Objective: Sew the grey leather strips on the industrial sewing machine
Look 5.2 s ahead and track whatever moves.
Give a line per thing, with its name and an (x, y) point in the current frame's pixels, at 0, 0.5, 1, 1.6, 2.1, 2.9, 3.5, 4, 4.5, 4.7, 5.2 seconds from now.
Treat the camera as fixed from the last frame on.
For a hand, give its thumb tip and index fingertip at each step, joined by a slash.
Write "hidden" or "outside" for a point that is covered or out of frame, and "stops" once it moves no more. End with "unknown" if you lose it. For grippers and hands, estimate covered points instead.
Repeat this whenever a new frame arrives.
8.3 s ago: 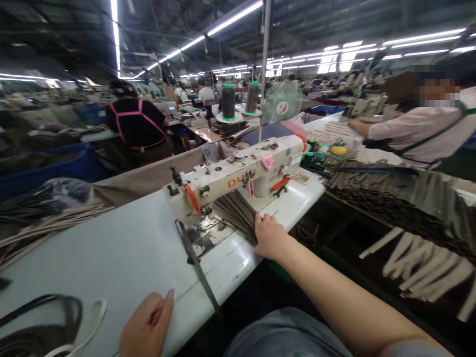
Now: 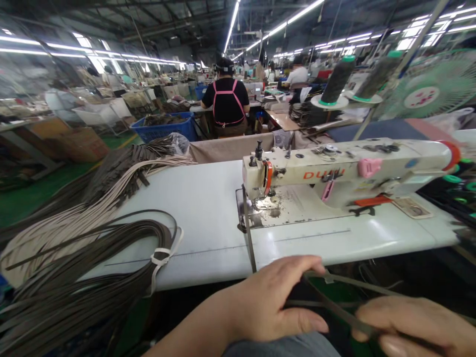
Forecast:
grey leather strip: (338, 310) (288, 277) (280, 280) (269, 242) (262, 229) (263, 232) (264, 235) stops
left hand: (325, 325)/(329, 274) (246, 267)/(245, 273) (274, 278)/(268, 280) (232, 201)/(235, 198) (255, 218)/(259, 213) (253, 224)/(259, 217) stops

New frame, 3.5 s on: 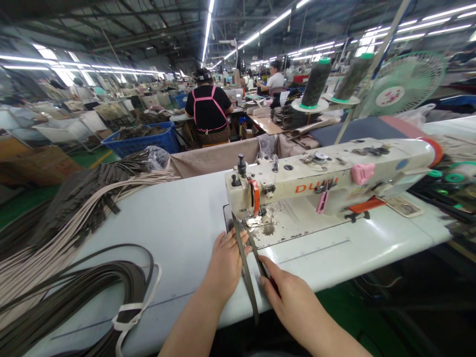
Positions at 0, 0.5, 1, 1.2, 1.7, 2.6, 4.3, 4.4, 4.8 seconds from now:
right hand: (265, 275)/(257, 256) (266, 277)/(259, 258) (266, 279)/(259, 259) (266, 278)/(259, 258) (266, 280)/(259, 260) (267, 293)/(261, 265) unknown

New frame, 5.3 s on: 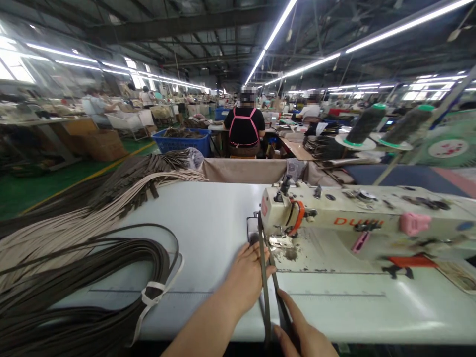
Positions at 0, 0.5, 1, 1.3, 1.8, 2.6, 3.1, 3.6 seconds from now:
grey leather strip: (277, 288) (277, 291) (277, 291) (277, 288) (275, 279) (265, 275) (264, 274) (263, 280)
left hand: (274, 265)/(274, 253) (273, 265)/(274, 255) (275, 265)/(274, 253) (274, 266)/(273, 253) (274, 266)/(273, 251) (275, 266)/(273, 248) (274, 267)/(271, 247) (244, 261)/(253, 255)

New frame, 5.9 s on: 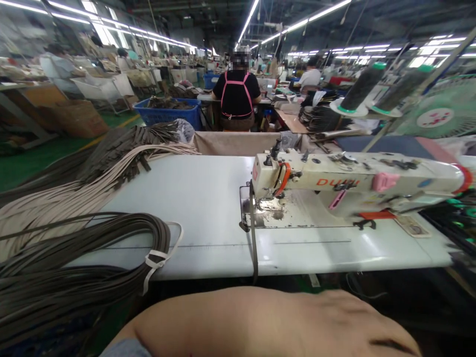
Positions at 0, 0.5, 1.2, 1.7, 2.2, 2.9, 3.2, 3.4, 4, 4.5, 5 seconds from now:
grey leather strip: hidden (295, 266) (275, 262) (271, 257) stops
left hand: outside (230, 220)/(241, 222) (259, 225)/(262, 217) stops

